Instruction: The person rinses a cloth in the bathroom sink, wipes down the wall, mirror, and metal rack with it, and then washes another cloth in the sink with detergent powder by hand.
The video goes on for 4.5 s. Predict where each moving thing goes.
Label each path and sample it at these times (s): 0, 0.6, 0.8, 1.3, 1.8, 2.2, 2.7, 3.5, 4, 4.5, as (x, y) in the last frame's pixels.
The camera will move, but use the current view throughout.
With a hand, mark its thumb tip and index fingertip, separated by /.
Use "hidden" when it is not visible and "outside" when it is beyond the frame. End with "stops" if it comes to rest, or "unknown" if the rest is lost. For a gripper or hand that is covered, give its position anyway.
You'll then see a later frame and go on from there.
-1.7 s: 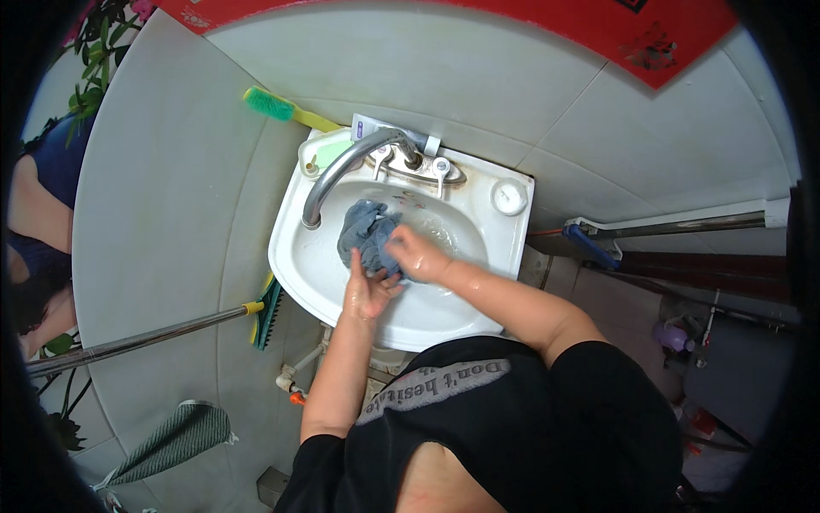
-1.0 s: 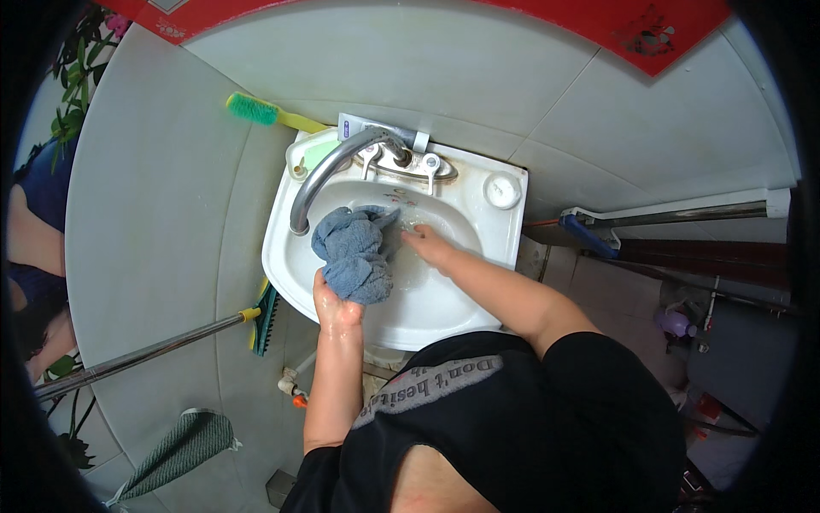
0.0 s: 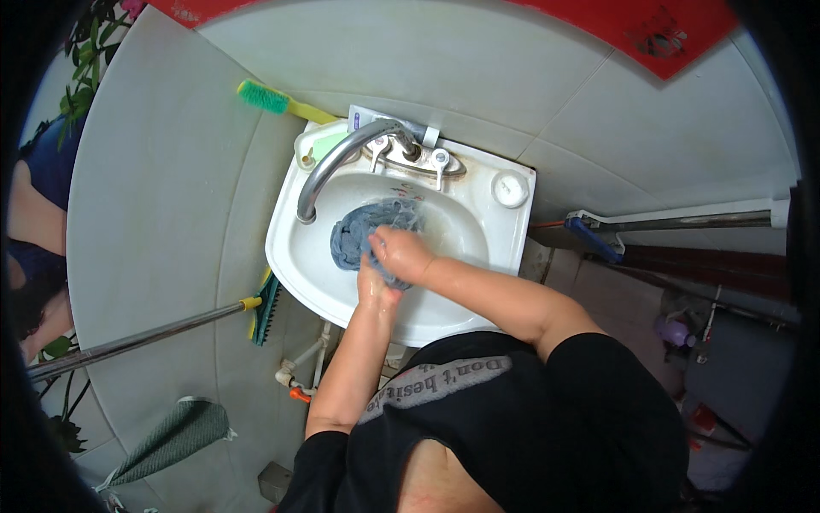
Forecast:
blue-gray cloth: (363, 232) (361, 235) (369, 237) (350, 254) (349, 253) (363, 247) stops
small cup of white detergent powder: (510, 189) (510, 189) (510, 189) (510, 189) (510, 189) (510, 189) (471, 224) (391, 237) (379, 249) (375, 266)
left hand: (365, 248)/(383, 237) (378, 261)/(360, 234) (348, 247)/(355, 233) (321, 262)/(328, 245) (274, 279)/(277, 266) (308, 291)/(285, 276) (326, 286)/(304, 274) (332, 285)/(316, 273) (352, 268)/(355, 247) (347, 254)/(365, 247)
right hand: (369, 242)/(380, 247) (354, 272)/(349, 239) (381, 261)/(370, 195) (371, 280)/(369, 245) (416, 192)/(414, 184) (490, 207)/(510, 157) (466, 240)/(472, 195) (405, 247)/(384, 218) (387, 277)/(372, 230) (399, 261)/(359, 262)

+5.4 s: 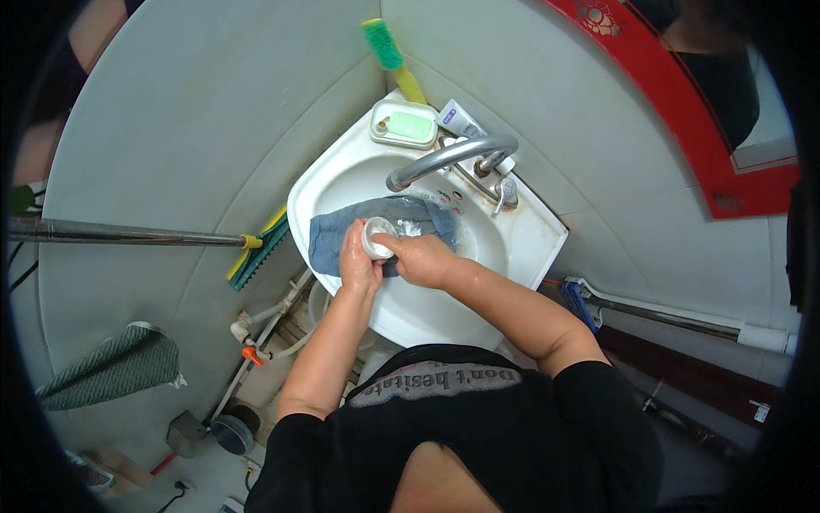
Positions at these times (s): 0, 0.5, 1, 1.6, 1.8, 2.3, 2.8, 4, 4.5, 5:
blue-gray cloth: (384, 213) (384, 213) (384, 213) (384, 213) (384, 213) (379, 231) (366, 234) (414, 222) (400, 234) (421, 225)
small cup of white detergent powder: (378, 237) (373, 231) (354, 229) (500, 243) (533, 234) (540, 236) stops
left hand: (355, 221)/(370, 222) (350, 215)/(361, 217) (331, 220)/(343, 210) (407, 227)/(410, 214) (387, 215)/(375, 192) (367, 231)/(359, 217) (378, 243)/(382, 252) (390, 226)/(409, 226) (383, 227)/(401, 222) (385, 231)/(402, 228)
right hand: (400, 264)/(380, 240) (381, 260)/(379, 241) (395, 237)/(398, 220) (508, 240)/(511, 231) (542, 233)/(547, 228) (424, 229)/(430, 214) (408, 221)/(409, 215) (393, 231)/(395, 241) (413, 213)/(414, 208) (392, 252)/(404, 250)

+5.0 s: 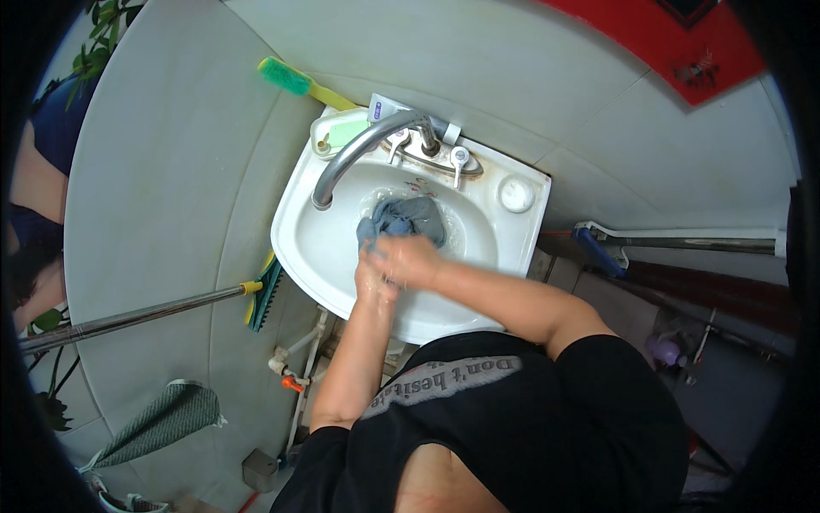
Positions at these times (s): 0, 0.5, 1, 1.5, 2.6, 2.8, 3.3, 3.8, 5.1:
blue-gray cloth: (402, 221) (394, 235) (394, 233) (407, 227) (382, 250) (371, 250) (418, 229) (397, 229) (339, 257)
left hand: (366, 239)/(383, 230) (366, 240)/(379, 228) (368, 242)/(385, 237) (362, 249)/(381, 239) (368, 249)/(365, 233) (338, 248)/(344, 235) (362, 239)/(386, 236) (356, 251)/(375, 245) (285, 243)/(295, 227)
right hand: (371, 258)/(385, 251) (377, 228)/(386, 233) (397, 205)/(396, 210) (365, 260)/(378, 264) (370, 246)/(369, 228) (389, 265)/(388, 242) (363, 237)/(376, 244) (356, 261)/(368, 267) (379, 255)/(387, 255)

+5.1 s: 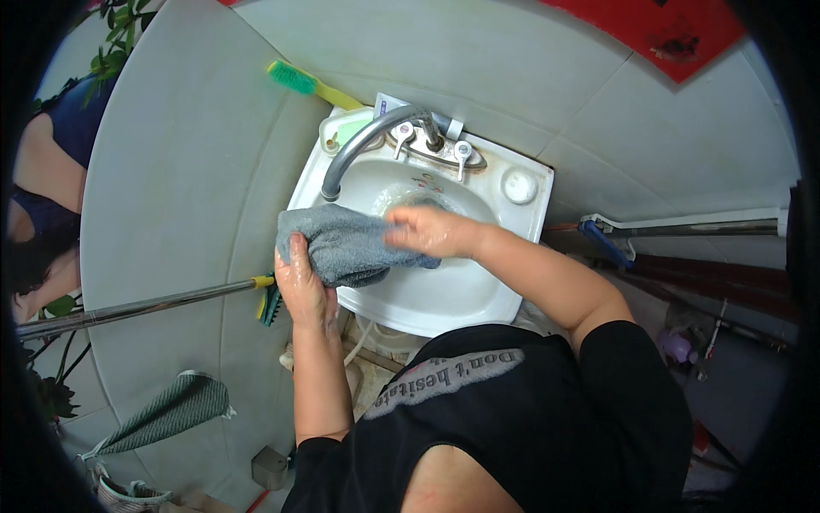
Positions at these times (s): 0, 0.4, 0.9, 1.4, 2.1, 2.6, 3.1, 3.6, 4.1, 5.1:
blue-gray cloth: (347, 245) (357, 254) (358, 224) (403, 223) (404, 241) (415, 223) (390, 237) (399, 235) (421, 236) (380, 248)
left hand: (296, 234)/(305, 219) (295, 229)/(303, 217) (289, 240)/(292, 231) (344, 226)/(356, 230) (376, 242)/(390, 232) (374, 235)/(387, 231) (359, 244)/(348, 234) (344, 243)/(344, 225) (421, 238)/(415, 208) (375, 245)/(394, 234)
right hand: (386, 246)/(395, 246) (384, 276)/(379, 250) (413, 172)/(404, 173) (401, 206)/(400, 172) (402, 231)/(411, 225) (383, 250)/(386, 242) (389, 230)/(398, 222) (437, 221)/(441, 204) (432, 233)/(432, 210) (387, 248)/(397, 247)

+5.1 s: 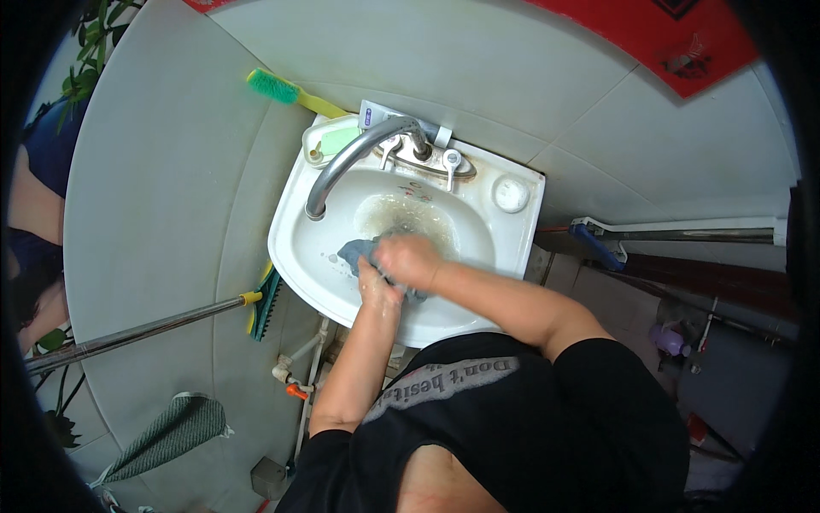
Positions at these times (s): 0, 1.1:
left hand: (363, 256)/(382, 244) (327, 275)/(314, 269)
right hand: (376, 259)/(386, 258) (411, 247)/(400, 221)

